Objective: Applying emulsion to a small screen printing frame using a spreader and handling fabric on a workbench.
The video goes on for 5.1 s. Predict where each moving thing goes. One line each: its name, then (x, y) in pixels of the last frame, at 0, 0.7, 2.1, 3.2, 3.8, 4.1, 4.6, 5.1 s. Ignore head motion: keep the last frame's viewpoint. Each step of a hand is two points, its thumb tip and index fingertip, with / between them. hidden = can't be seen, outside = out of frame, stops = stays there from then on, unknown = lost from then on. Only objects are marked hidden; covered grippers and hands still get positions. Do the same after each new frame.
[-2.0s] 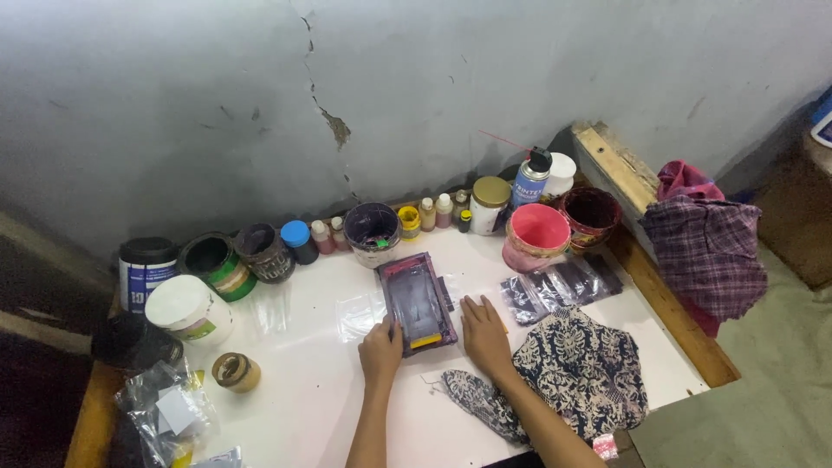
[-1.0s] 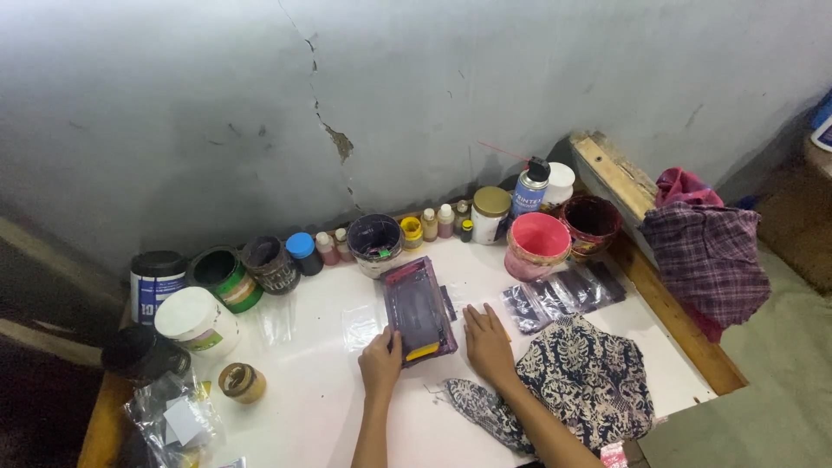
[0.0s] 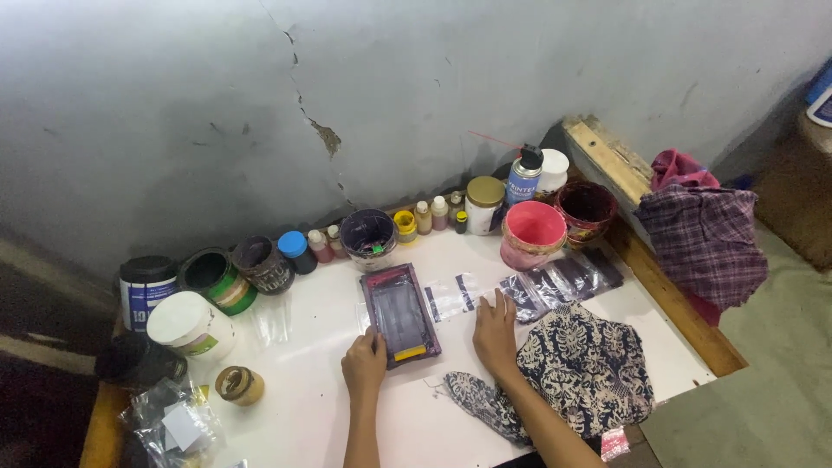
yellow spreader with inky edge: (410, 352) (410, 352) (393, 349) (379, 294) (389, 319) (392, 342) (388, 337) (372, 299)
left hand: (379, 336)/(375, 331) (386, 335)/(376, 328) (416, 360)/(379, 322) stops
right hand: (481, 309)/(481, 297) (481, 309)/(484, 295) (412, 358)/(408, 342) (400, 288)/(399, 287) (420, 333)/(408, 313) (424, 354)/(416, 338) (415, 336)/(413, 337) (395, 295)/(393, 293)

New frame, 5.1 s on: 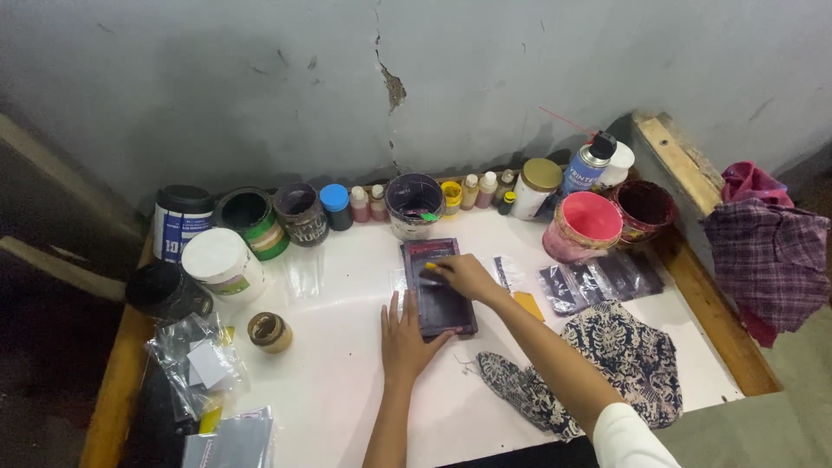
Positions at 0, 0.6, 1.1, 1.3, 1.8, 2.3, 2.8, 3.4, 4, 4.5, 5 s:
yellow spreader with inky edge: (434, 268) (433, 299) (436, 276) (431, 261) (433, 291) (435, 316) (436, 316) (434, 271) (430, 272) (433, 313) (429, 261)
right hand: (435, 267)/(431, 265) (438, 306)/(435, 305) (438, 277)/(436, 273) (432, 263)/(428, 256) (441, 309)/(433, 293) (447, 333)/(438, 315) (442, 334)/(437, 315) (436, 274)/(435, 272) (435, 274)/(425, 270) (439, 326)/(431, 310) (431, 262)/(426, 262)

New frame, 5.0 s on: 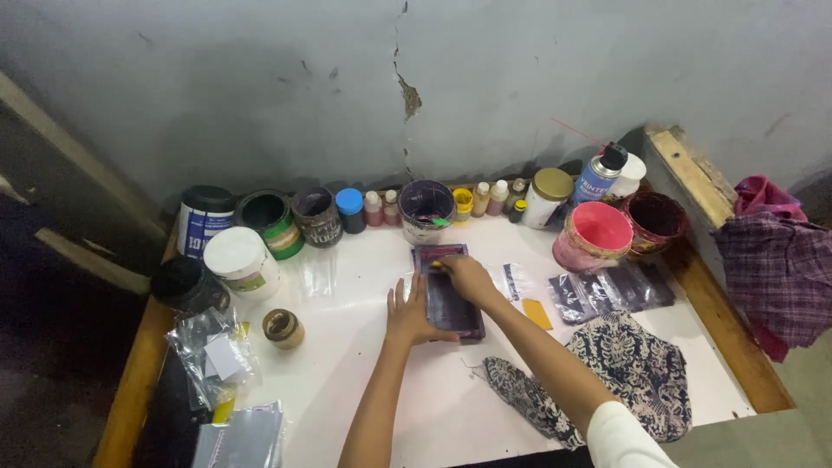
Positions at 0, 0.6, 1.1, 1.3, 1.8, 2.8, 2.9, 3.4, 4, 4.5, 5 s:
yellow spreader with inky edge: (439, 265) (442, 288) (447, 308) (446, 264) (445, 268) (440, 271) (438, 272) (443, 315) (437, 272) (437, 304) (454, 315)
right hand: (442, 267)/(437, 267) (450, 292)/(441, 287) (452, 310)/(447, 306) (452, 265)/(446, 264) (449, 268)/(441, 265) (439, 270)/(433, 270) (439, 271)/(432, 271) (451, 323)/(441, 315) (437, 273)/(429, 269) (443, 307)/(434, 303) (461, 313)/(446, 315)

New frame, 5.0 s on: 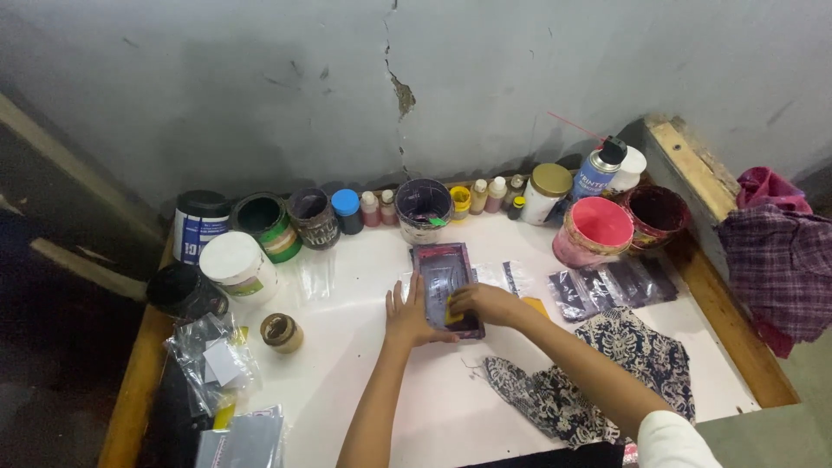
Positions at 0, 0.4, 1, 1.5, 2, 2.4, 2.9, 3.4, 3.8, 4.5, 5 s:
yellow spreader with inky edge: (454, 313) (438, 262) (435, 285) (440, 324) (429, 277) (425, 302) (444, 333) (437, 277) (428, 297) (454, 338) (504, 317)
left hand: (461, 343)/(421, 279) (462, 344)/(421, 278) (460, 344)/(421, 278) (454, 341)/(422, 279) (461, 343)/(421, 278) (457, 341)/(421, 279) (445, 338)/(422, 277) (463, 343)/(421, 278) (460, 341)/(421, 277) (450, 335)/(419, 277) (418, 316)/(405, 303)
right hand: (461, 311)/(446, 314) (451, 260)/(437, 261) (456, 288)/(443, 284) (457, 335)/(449, 318) (443, 269)/(435, 268) (450, 298)/(438, 292) (456, 333)/(444, 323) (443, 264)/(433, 263) (452, 294)/(435, 288) (456, 332)/(451, 327) (476, 317)/(481, 299)

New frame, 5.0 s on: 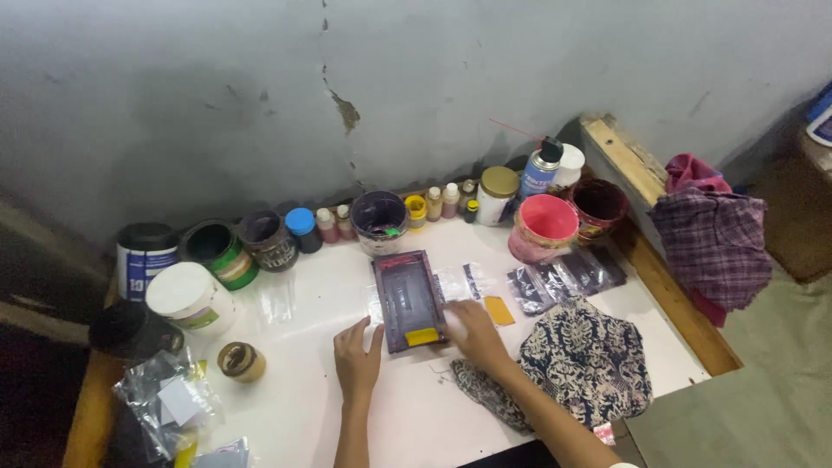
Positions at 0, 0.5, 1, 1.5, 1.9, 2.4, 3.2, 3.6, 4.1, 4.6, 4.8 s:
small purple screen printing frame: (411, 302) (408, 301) (409, 300) (406, 299) (375, 306) stops
yellow spreader with inky edge: (421, 337) (421, 337) (421, 337) (421, 337) (421, 337) (421, 337) (421, 337) (369, 346) (322, 347) (306, 340) (303, 325)
left hand: (382, 331)/(369, 319) (390, 321)/(381, 318) (388, 321)/(382, 317) (383, 322)/(377, 319) (352, 331)/(348, 328) (360, 327)/(355, 323) (362, 356)/(342, 318) (396, 362)/(352, 308) (391, 351)/(353, 311) stops
right hand: (439, 325)/(443, 307) (473, 314)/(483, 295) (474, 313)/(484, 295) (474, 314)/(484, 296) (480, 309)/(492, 290) (482, 309)/(495, 290) (468, 318)/(477, 295) (392, 357)/(381, 335) (393, 346)/(390, 338) (390, 332)/(389, 330) (385, 312)/(383, 311)

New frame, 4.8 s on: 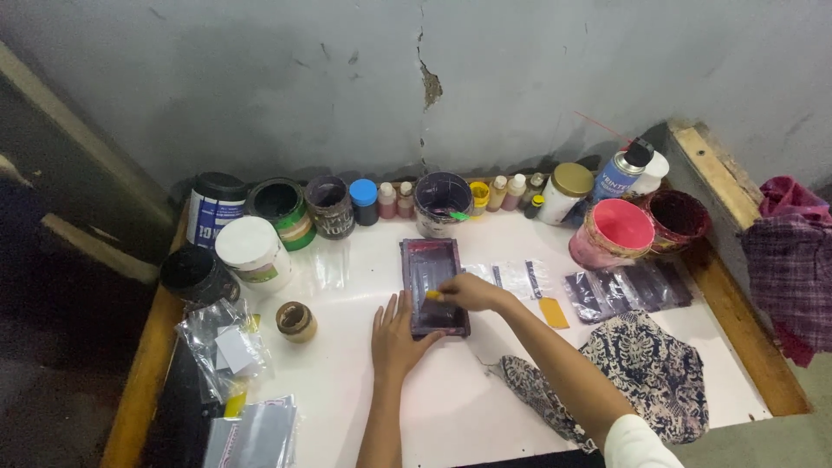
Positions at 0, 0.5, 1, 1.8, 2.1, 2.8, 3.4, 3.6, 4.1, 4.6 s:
yellow spreader with inky edge: (435, 296) (430, 270) (432, 310) (412, 281) (417, 300) (433, 256) (433, 281) (434, 298) (436, 268) (423, 294)
right hand: (439, 295)/(435, 293) (435, 274)/(428, 272) (443, 325)/(438, 321) (428, 288)/(421, 287) (432, 314)/(423, 310) (441, 259)/(432, 257) (448, 290)/(437, 285) (436, 337)/(439, 306) (430, 271)/(445, 273) (437, 318)/(433, 305)

